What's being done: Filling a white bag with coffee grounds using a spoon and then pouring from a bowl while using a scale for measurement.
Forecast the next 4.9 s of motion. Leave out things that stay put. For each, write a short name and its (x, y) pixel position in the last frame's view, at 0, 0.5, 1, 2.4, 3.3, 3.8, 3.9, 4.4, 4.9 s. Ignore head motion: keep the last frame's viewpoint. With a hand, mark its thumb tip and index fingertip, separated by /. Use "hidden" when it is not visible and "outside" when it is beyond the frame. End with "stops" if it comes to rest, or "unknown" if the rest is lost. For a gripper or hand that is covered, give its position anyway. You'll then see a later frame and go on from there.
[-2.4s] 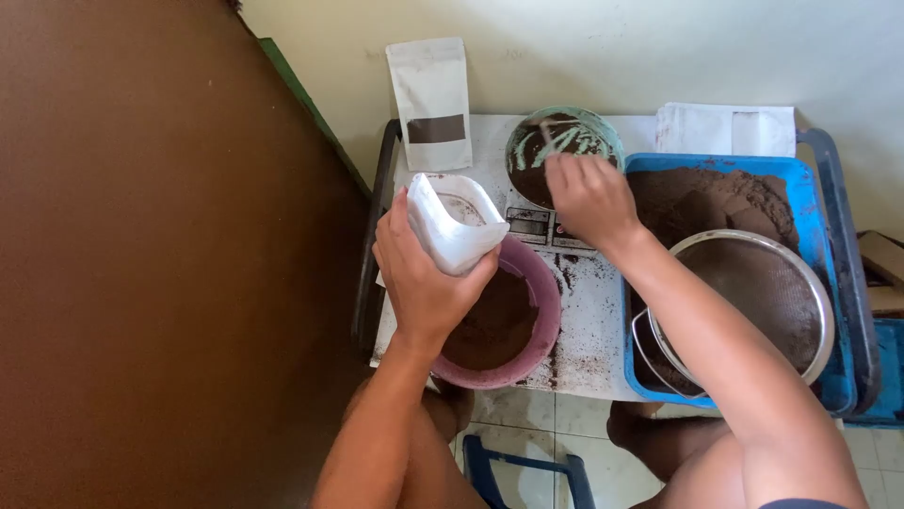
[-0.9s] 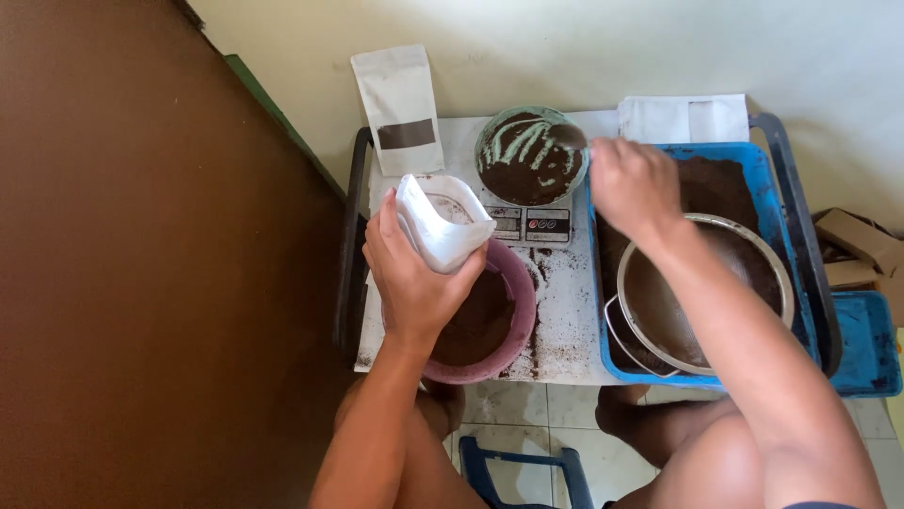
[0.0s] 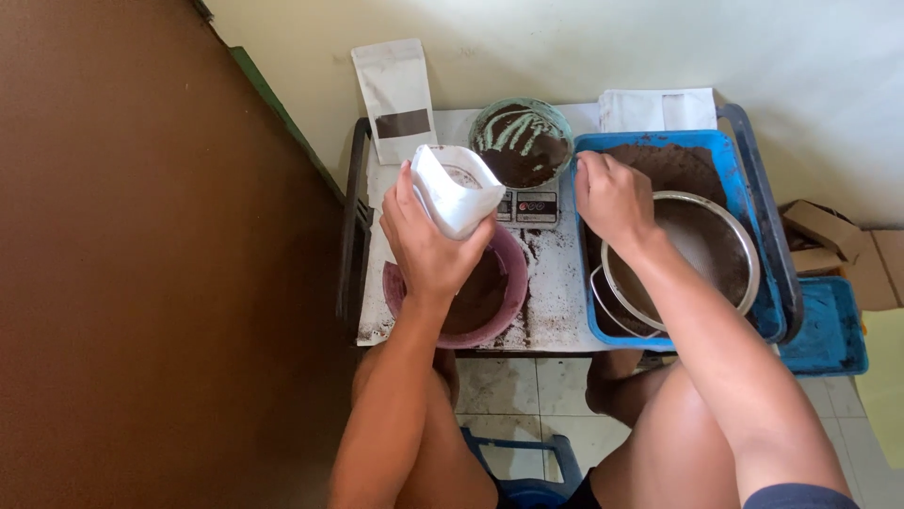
open white pouch: (453, 202) (453, 199) (464, 200) (430, 200) (427, 201) (432, 198) (438, 196) (468, 196) (456, 194)
metal spoon: (569, 156) (574, 135) (570, 139) (511, 154) (523, 161) (561, 135) (568, 127) (556, 149) (517, 179)
left hand: (488, 215)/(402, 164) (487, 211)/(400, 161) (498, 216)/(416, 162) (472, 208)/(380, 166) (466, 208)/(376, 167) (469, 207)/(382, 166) (469, 205)/(393, 165) (494, 214)/(427, 159) (486, 207)/(412, 157)
right hand: (584, 163)/(580, 159) (577, 147)/(579, 141) (575, 157)/(580, 148) (524, 156)/(518, 164) (545, 156)/(533, 163) (594, 132)/(580, 132) (610, 127)/(590, 120) (622, 145)/(596, 143) (554, 218)/(529, 207)

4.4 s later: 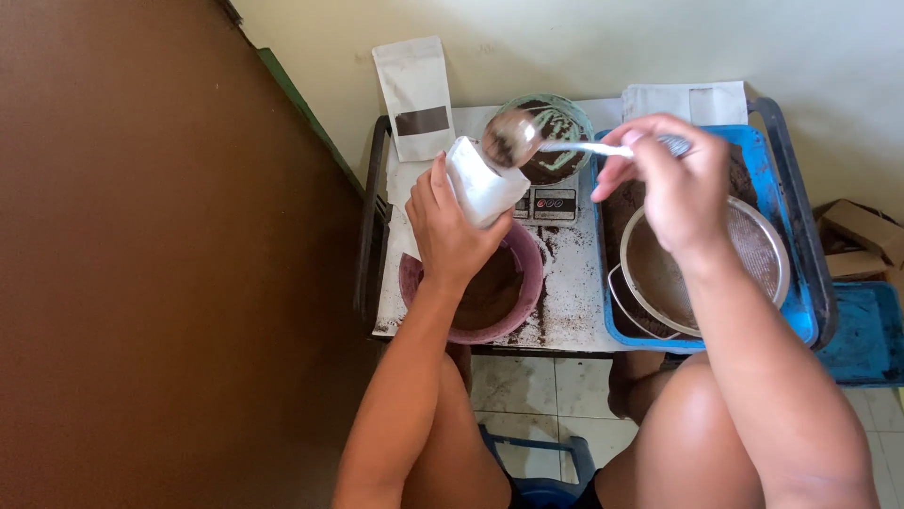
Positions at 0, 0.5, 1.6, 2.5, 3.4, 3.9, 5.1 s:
open white pouch: (480, 192) (468, 190) (465, 198) (473, 199) (468, 198) (475, 204) (438, 208)
metal spoon: (568, 146) (525, 175) (576, 111) (536, 93) (557, 104) (563, 102) (539, 135)
left hand: (506, 211)/(440, 156) (498, 204)/(424, 154) (498, 214)/(425, 163) (505, 215)/(431, 163) (500, 216)/(424, 163) (504, 226)/(437, 167) (468, 223)/(400, 175)
right hand: (635, 141)/(608, 139) (562, 215)/(536, 203) (579, 77)/(587, 93) (545, 96)/(538, 100) (566, 102)/(566, 102) (569, 111)/(567, 110) (561, 148)/(544, 149)

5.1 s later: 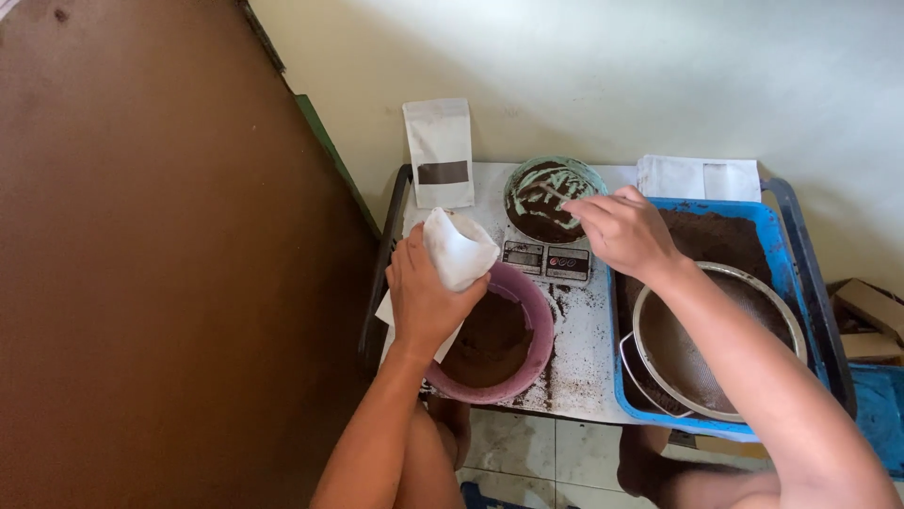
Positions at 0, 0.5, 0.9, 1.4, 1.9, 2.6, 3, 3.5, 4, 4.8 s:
metal spoon: (559, 197) (554, 213) (583, 183) (596, 159) (581, 169) (585, 184) (561, 181) (539, 212) (574, 199) (578, 208)
left hand: (485, 277)/(422, 225) (494, 280)/(431, 222) (490, 277)/(428, 224) (490, 275)/(429, 224) (493, 277)/(432, 224) (483, 278)/(420, 224) (482, 278)/(417, 225) (474, 278)/(409, 225) (489, 276)/(424, 224) (504, 278)/(438, 219)
right hand: (580, 211)/(563, 210) (559, 224)/(555, 216) (614, 197)/(600, 192) (623, 172)/(608, 164) (600, 174)/(586, 169) (583, 206)/(580, 202) (555, 201)/(551, 195) (543, 235)/(537, 228) (586, 205)/(580, 205) (594, 215)/(589, 217)

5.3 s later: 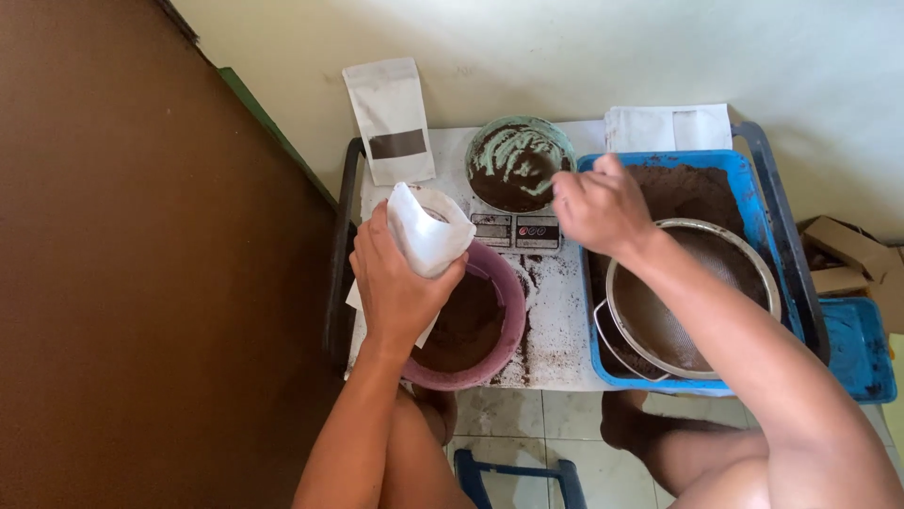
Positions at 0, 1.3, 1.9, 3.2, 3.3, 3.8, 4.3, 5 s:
open white pouch: (427, 240) (434, 242) (422, 243) (423, 239) (427, 236) (427, 240) (438, 240) (460, 235)
metal spoon: (551, 173) (559, 182) (554, 155) (538, 152) (537, 144) (525, 143) (558, 119) (607, 122)
left hand: (463, 258)/(383, 202) (471, 260)/(392, 202) (460, 260)/(378, 205) (457, 257)/(380, 202) (461, 256)/(383, 200) (463, 258)/(386, 205) (476, 260)/(392, 200) (491, 260)/(417, 196)
right hand: (560, 184)/(558, 193) (534, 207)/(537, 212) (562, 161)/(560, 164) (551, 160)/(539, 163) (548, 151)/(536, 152) (520, 145)/(513, 142) (572, 93)/(565, 110) (634, 85)/(626, 111)

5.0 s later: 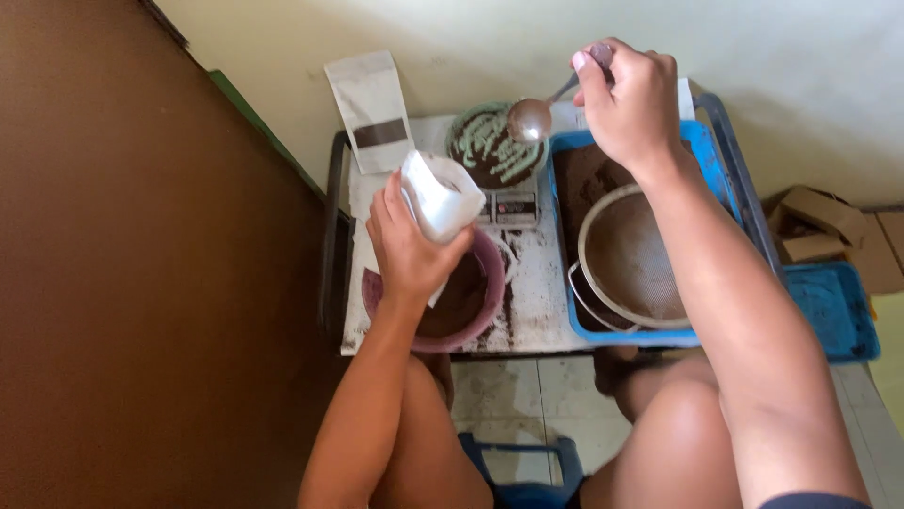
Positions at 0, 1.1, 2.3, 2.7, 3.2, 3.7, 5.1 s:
open white pouch: (438, 206) (448, 195) (458, 197) (430, 198) (424, 202) (433, 194) (406, 182)
metal spoon: (561, 92) (603, 166) (584, 178) (583, 171) (574, 149) (537, 112) (520, 128)
left hand: (469, 229)/(396, 172) (464, 234)/(414, 153) (482, 231)/(421, 163) (459, 226)/(392, 169) (455, 226)/(389, 167) (464, 218)/(395, 155) (439, 193)/(364, 155)
right hand: (580, 56)/(577, 80) (620, 160)/(618, 165) (626, 154)/(627, 173) (641, 150)/(628, 170) (616, 153)/(599, 158) (551, 126)/(544, 120) (559, 150)/(543, 137)

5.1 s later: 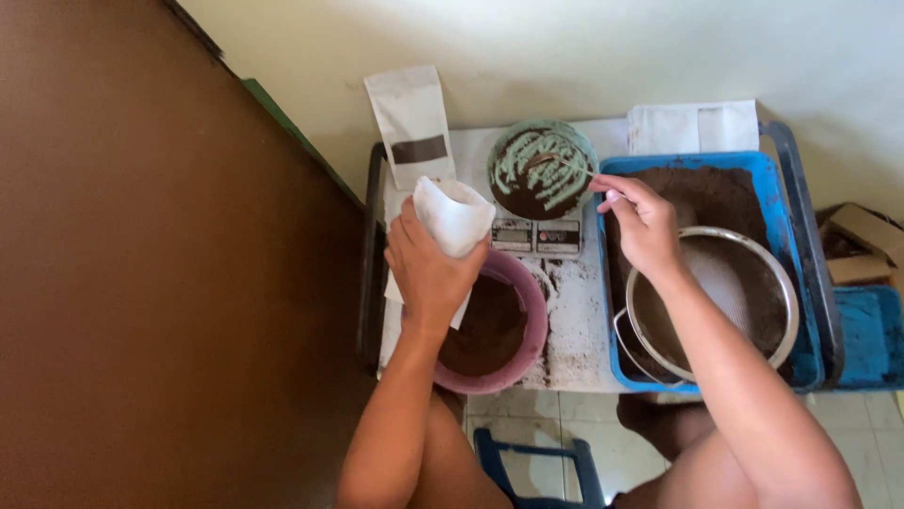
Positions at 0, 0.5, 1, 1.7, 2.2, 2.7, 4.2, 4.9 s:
open white pouch: (451, 226) (444, 223) (440, 225) (445, 227) (451, 225) (445, 227) (481, 242) (488, 256)
metal spoon: (572, 167) (548, 185) (534, 181) (565, 170) (584, 184) (572, 205) (621, 217) (641, 227)
left hand: (485, 238)/(409, 197) (479, 236)/(402, 196) (473, 239)/(397, 199) (480, 240)/(402, 198) (482, 242)/(408, 199) (477, 241)/(400, 199) (506, 270)/(446, 205) (518, 293)/(463, 217)
right hand: (612, 194)/(597, 179) (575, 190)/(557, 178) (562, 201)/(544, 190) (600, 182)/(584, 172) (618, 200)/(602, 190) (589, 214)/(581, 212) (672, 217)/(652, 205) (702, 225)/(679, 217)

